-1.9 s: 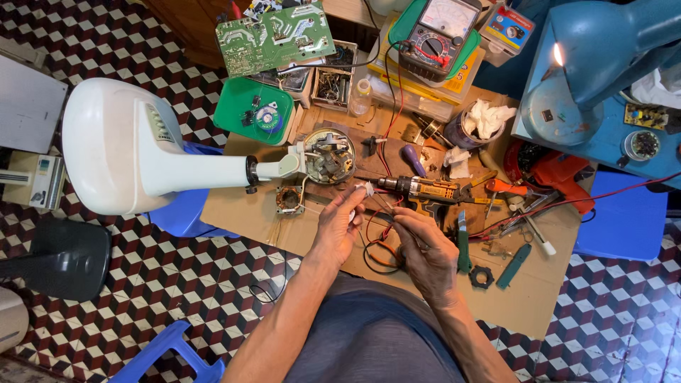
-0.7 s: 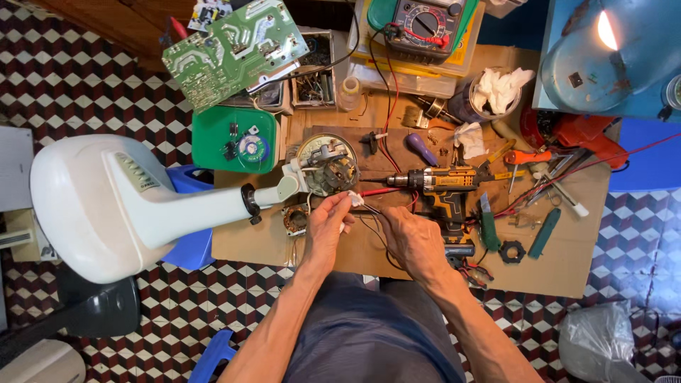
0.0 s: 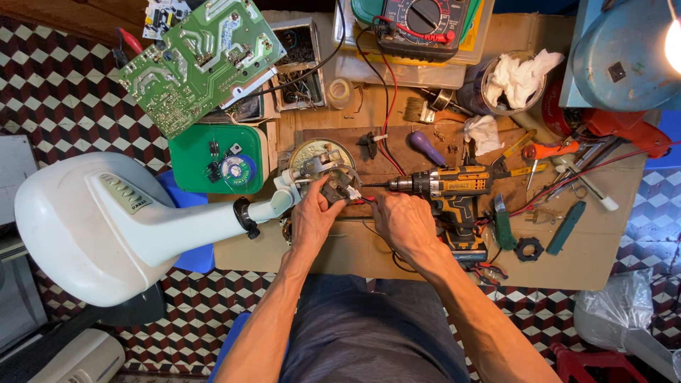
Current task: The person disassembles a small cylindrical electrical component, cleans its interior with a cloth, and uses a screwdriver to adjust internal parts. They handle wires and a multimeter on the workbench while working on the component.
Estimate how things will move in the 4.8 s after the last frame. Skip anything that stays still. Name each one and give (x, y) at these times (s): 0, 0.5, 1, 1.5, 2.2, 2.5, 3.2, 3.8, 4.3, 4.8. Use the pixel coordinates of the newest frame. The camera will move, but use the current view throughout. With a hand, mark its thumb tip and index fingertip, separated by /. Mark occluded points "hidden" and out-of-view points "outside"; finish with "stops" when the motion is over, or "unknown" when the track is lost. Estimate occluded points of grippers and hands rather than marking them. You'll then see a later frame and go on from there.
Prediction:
metal tweezers: (368, 199) (355, 184) (359, 187) (363, 190) (375, 197) (368, 200) (353, 194) (355, 193) stops
small white tissue wad: (353, 194) (339, 190) (340, 191) (343, 193) (345, 191) (347, 191) (345, 191) stops
right hand: (372, 203)/(382, 208) (358, 200)/(367, 208) (352, 199)/(356, 188) (352, 198)/(350, 186) (357, 200)/(362, 193) (354, 203)/(357, 194) (348, 200)/(350, 193) (355, 208)/(351, 196) (349, 197)/(345, 193) (360, 222)/(348, 205)

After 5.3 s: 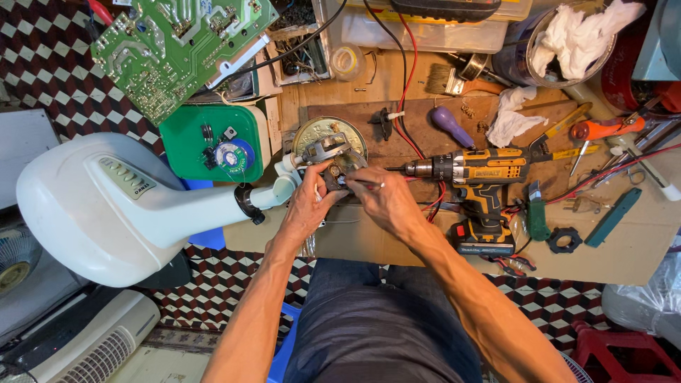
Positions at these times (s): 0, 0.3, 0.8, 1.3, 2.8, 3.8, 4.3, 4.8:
metal tweezers: (365, 183) (369, 188) (375, 196) (357, 189) (364, 198) (355, 201) (370, 199) (353, 200)
right hand: (353, 189)/(350, 182) (364, 216)/(347, 195) (359, 198)/(355, 186) (346, 192)/(346, 183) (352, 197)/(353, 183) (344, 194)/(343, 185) (354, 197)/(355, 184) (345, 194)/(345, 183)

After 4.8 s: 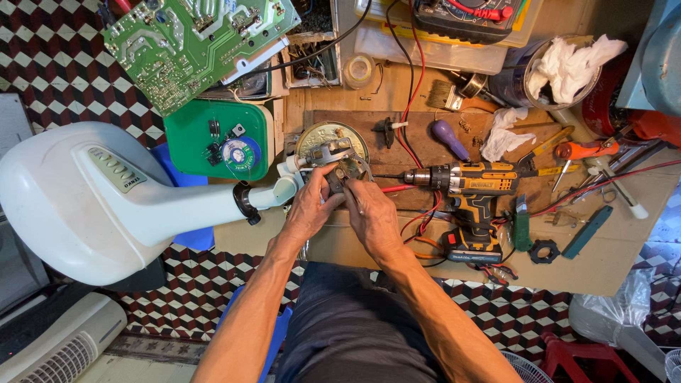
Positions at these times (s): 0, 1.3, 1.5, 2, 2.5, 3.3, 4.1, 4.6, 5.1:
gray metal motor end housing: (347, 173) (333, 184) (336, 178) (336, 179) (337, 182) (385, 189) (389, 207) stops
metal tweezers: (355, 201) (416, 195) (413, 196) (408, 203) (416, 207) (539, 257) (579, 186) (567, 303) (544, 296)
small white tissue wad: (345, 179) hidden hidden (355, 178) (358, 174) (461, 213) (512, 168) hidden hidden
white tissue piece: (322, 198) hidden hidden (318, 216) (320, 220) (406, 233) (452, 266) (473, 271) (461, 272)
left hand: (344, 198)/(334, 166) (335, 195)/(325, 167) (328, 190)/(327, 167) (332, 185)/(336, 168) (339, 187)/(342, 169) (441, 223)/(440, 212) (448, 262)/(448, 235) (461, 267)/(445, 234) (447, 271)/(440, 242)
right hand: (347, 195)/(348, 184) (402, 186)/(401, 181) (398, 188)/(398, 183) (393, 193)/(391, 188) (404, 193)/(400, 190) (535, 246)/(520, 237) (545, 183)/(545, 175) (542, 301)/(529, 282) (527, 290)/(514, 277)

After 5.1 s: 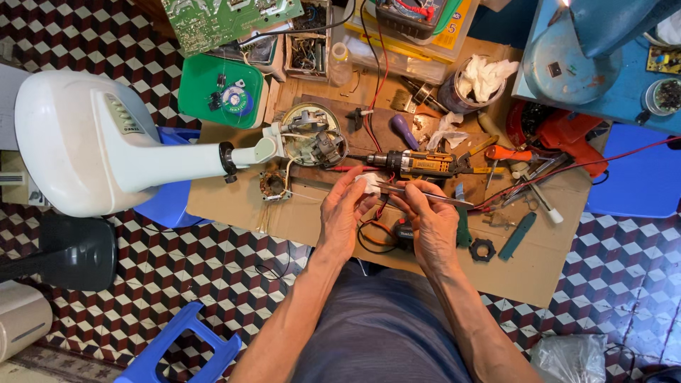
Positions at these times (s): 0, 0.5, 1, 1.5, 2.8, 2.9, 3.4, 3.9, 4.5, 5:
gray metal motor end housing: (328, 148) (328, 148) (322, 135) (320, 129) (319, 132) (319, 130) (323, 132) (327, 131) (332, 133) (333, 132)
metal tweezers: (428, 196) (423, 196) (418, 183) (402, 156) (391, 153) (390, 153) (382, 155) (381, 156) stops
white tissue piece: (370, 183) (366, 183) (369, 167) (359, 136) (350, 132) (349, 132) (341, 137) stops
left hand: (359, 182)/(361, 169) (348, 188)/(329, 166) (331, 149)/(308, 115) (325, 148)/(310, 109) (325, 150)/(311, 114) (325, 147)/(312, 114) (327, 154)/(320, 112) (329, 151)/(325, 111) (332, 154)/(329, 107) (336, 152)/(330, 107)
right hand: (415, 188)/(408, 183) (408, 186)/(404, 184) (405, 173)/(400, 171) (392, 145)/(389, 146) (381, 143)/(379, 143) (380, 143)/(377, 142) (371, 144)/(368, 145) stops

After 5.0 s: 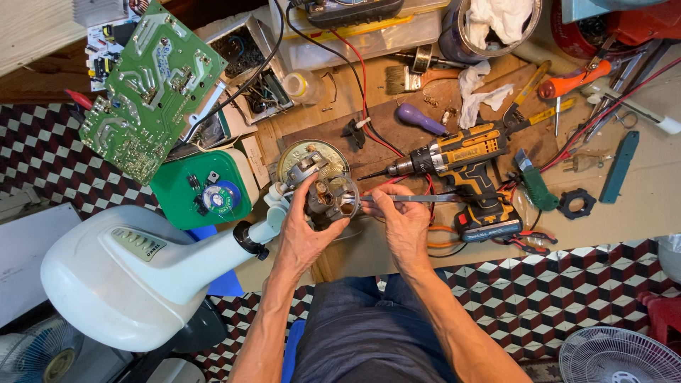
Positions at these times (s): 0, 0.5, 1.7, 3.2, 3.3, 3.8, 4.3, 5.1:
gray metal motor end housing: (333, 199) (334, 200) (287, 209) (285, 208) (286, 208) stops
metal tweezers: (404, 198) (403, 198) (357, 208) (328, 209) (329, 208) (322, 206) (311, 208) hidden
white tissue piece: (348, 198) (347, 198) (311, 210) (281, 209) (281, 208) (277, 210) (276, 210) (286, 207)
left hand: (348, 223)/(316, 174) (347, 224)/(316, 176) (257, 214)/(274, 199) (255, 215)/(279, 201) (255, 216)/(278, 201) (255, 209)/(277, 202) (258, 200)/(283, 197) (262, 199)/(284, 197)
right hand: (378, 192)/(374, 191) (387, 191)/(382, 190) (335, 210)/(337, 203) (305, 204)/(302, 198) (307, 204)/(305, 197) (322, 205)/(322, 193) (325, 213)/(316, 198) (295, 205)/(295, 201)

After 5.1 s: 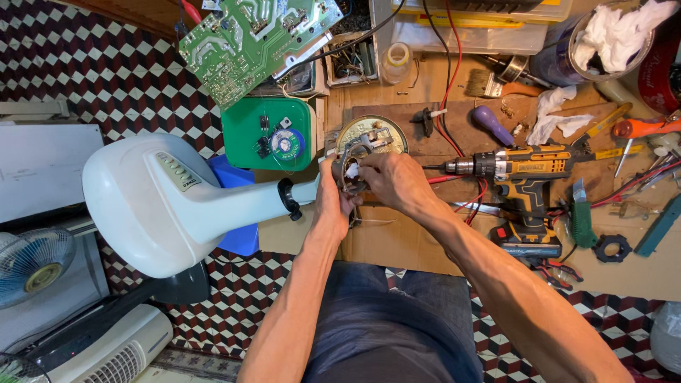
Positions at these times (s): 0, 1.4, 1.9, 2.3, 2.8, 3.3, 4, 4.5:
gray metal motor end housing: (352, 170) (356, 169) (357, 166) (354, 171) (356, 175) (358, 180) (367, 180) (367, 181)
white tissue piece: (352, 170) (360, 168) (358, 168) (358, 167) (359, 173) (361, 180) (370, 180) hidden
left hand: (329, 156)/(347, 162) (333, 154)/(348, 163) (334, 153)/(349, 161) (335, 154)/(349, 162) (334, 165)/(341, 155) (339, 180)/(342, 164) (355, 188)/(346, 162) (356, 188)/(347, 163)
right hand: (363, 171)/(361, 167) (363, 175)/(367, 159) (380, 189)/(366, 161) (369, 169)/(367, 169) (378, 193)/(371, 172) (386, 197)/(375, 178) stops

